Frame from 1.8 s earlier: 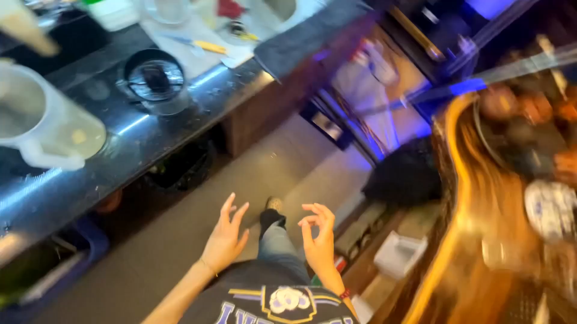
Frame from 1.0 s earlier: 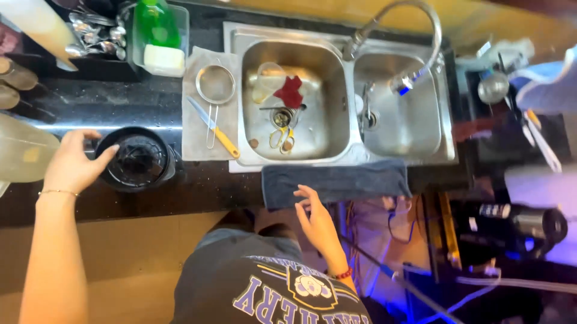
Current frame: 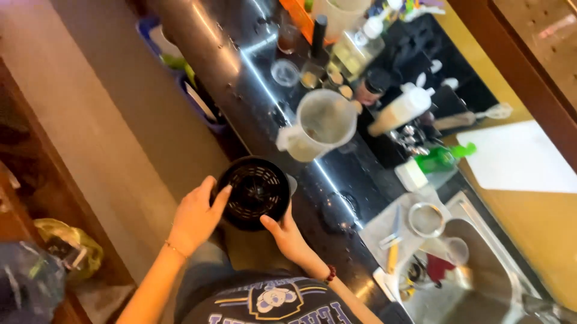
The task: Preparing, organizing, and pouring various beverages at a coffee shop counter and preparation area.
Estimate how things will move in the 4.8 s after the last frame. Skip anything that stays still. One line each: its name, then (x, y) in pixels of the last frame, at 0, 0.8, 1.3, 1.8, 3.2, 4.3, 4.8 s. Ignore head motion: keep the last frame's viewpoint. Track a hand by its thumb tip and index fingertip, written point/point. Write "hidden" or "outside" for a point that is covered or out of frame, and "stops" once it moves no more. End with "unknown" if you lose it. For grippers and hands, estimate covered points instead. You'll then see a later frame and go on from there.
black citrus juicer: (255, 193) outside outside outside outside stops
translucent plastic pitcher: (320, 125) (320, 125) (320, 125) (320, 125) (320, 125) (354, 142) (343, 180)
left hand: (226, 191)/(214, 191) outside outside outside (223, 13)/(239, 13) unknown
right hand: (265, 218)/(275, 190) outside outside outside (274, 145)/(273, 170) (312, 157)/(311, 161) (301, 200)/(298, 202)

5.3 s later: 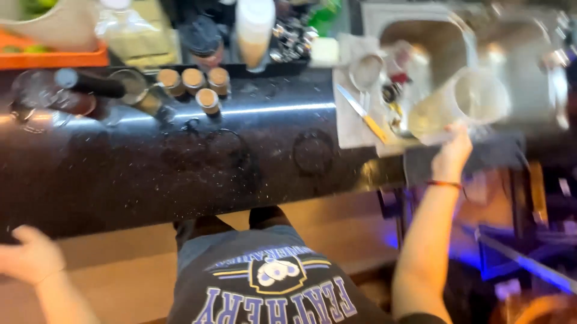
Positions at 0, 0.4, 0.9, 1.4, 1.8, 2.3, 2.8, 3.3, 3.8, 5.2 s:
translucent plastic pitcher: (460, 105) (433, 95) stops
yellow-handled knife: (362, 114) (362, 114) (362, 114) (352, 106) (396, 102) hidden hidden hidden hidden hidden
small metal strainer: (367, 72) (367, 72) (367, 72) (367, 72) (391, 74) hidden hidden hidden hidden hidden
light grey wiping cloth: (359, 95) (359, 95) (359, 95) (359, 95) (359, 95) (354, 90) (266, 168) (97, 171) (79, 223) (321, 146)
left hand: (37, 244)/(2, 243) (84, 281)/(63, 277) (219, 180)/(221, 166) (352, 153)/(354, 138) (325, 174)/(328, 158) (285, 177)/(282, 158) (213, 224)/(201, 206) (140, 264)/(135, 253) (103, 291)/(106, 274) (151, 226)/(157, 213)
right hand: (464, 128)/(454, 125) (430, 109)/(431, 109) (399, 141)/(414, 127) (346, 121)/(367, 104) (391, 117)/(392, 116) (360, 77)/(372, 53) (260, 166)/(263, 141) (117, 180)/(84, 161) (88, 218)/(57, 208) (317, 140)/(322, 117)

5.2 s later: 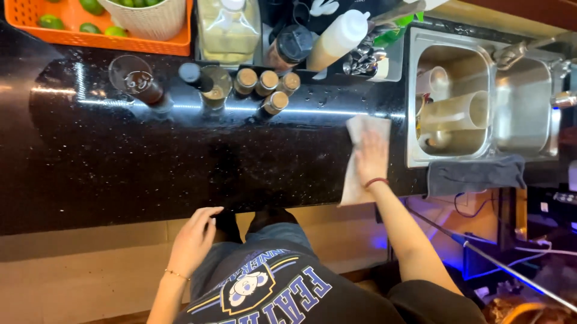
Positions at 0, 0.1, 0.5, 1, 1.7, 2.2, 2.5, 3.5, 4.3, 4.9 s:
light grey wiping cloth: (365, 158) (380, 154) (392, 140) (362, 157) stops
left hand: (214, 221)/(219, 210) (231, 219)/(236, 210) (268, 213)/(265, 199) (126, 275)/(122, 258) outside outside outside outside unknown
right hand: (356, 152)/(364, 131) (372, 141)/(382, 121) (374, 136)/(394, 114) (179, 157)/(178, 132) outside outside outside outside outside unknown

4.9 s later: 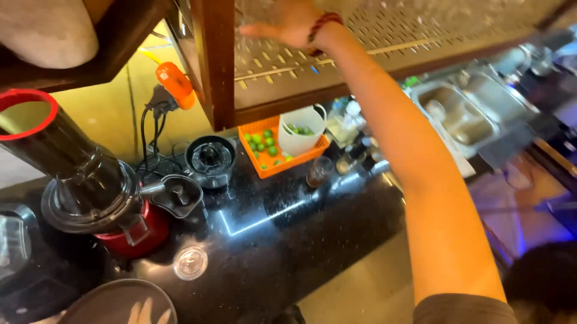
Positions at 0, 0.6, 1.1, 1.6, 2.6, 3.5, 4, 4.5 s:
round brown serving tray: (119, 308) outside stops
clear drinking glass: hidden (374, 141) (276, 252) outside outside hidden hidden outside
clear drinking glass: hidden hidden outside (196, 129) outside outside outside outside
left hand: (173, 302)/(156, 284) (376, 164)/(335, 114) unknown
right hand: (260, 28)/(269, 2) (361, 171)/(395, 116) (357, 8)/outside (236, 78)/(239, 71) outside unknown

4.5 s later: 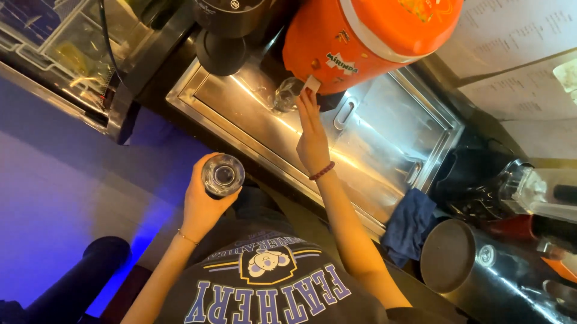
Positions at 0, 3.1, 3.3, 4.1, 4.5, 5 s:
clear drinking glass: (223, 176) hidden hidden (306, 107) (303, 105) (295, 108)
clear drinking glass: (288, 95) hidden hidden (337, 161) (339, 164) (338, 166)
left hand: (239, 190)/(215, 156) (299, 94)/(297, 68) (304, 96)/(311, 82) (306, 107)/(300, 82) (307, 120)/(289, 79) (292, 108)/(311, 93)

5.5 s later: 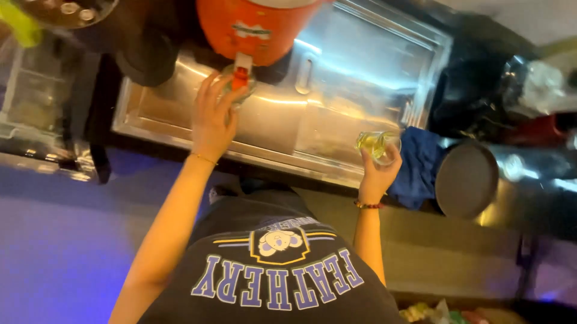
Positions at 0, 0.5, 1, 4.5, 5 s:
clear drinking glass: (379, 147) (485, 173) (476, 163) stops
right hand: (364, 152)/(390, 144) (480, 169)/(495, 185) (389, 133)/(414, 129) unknown

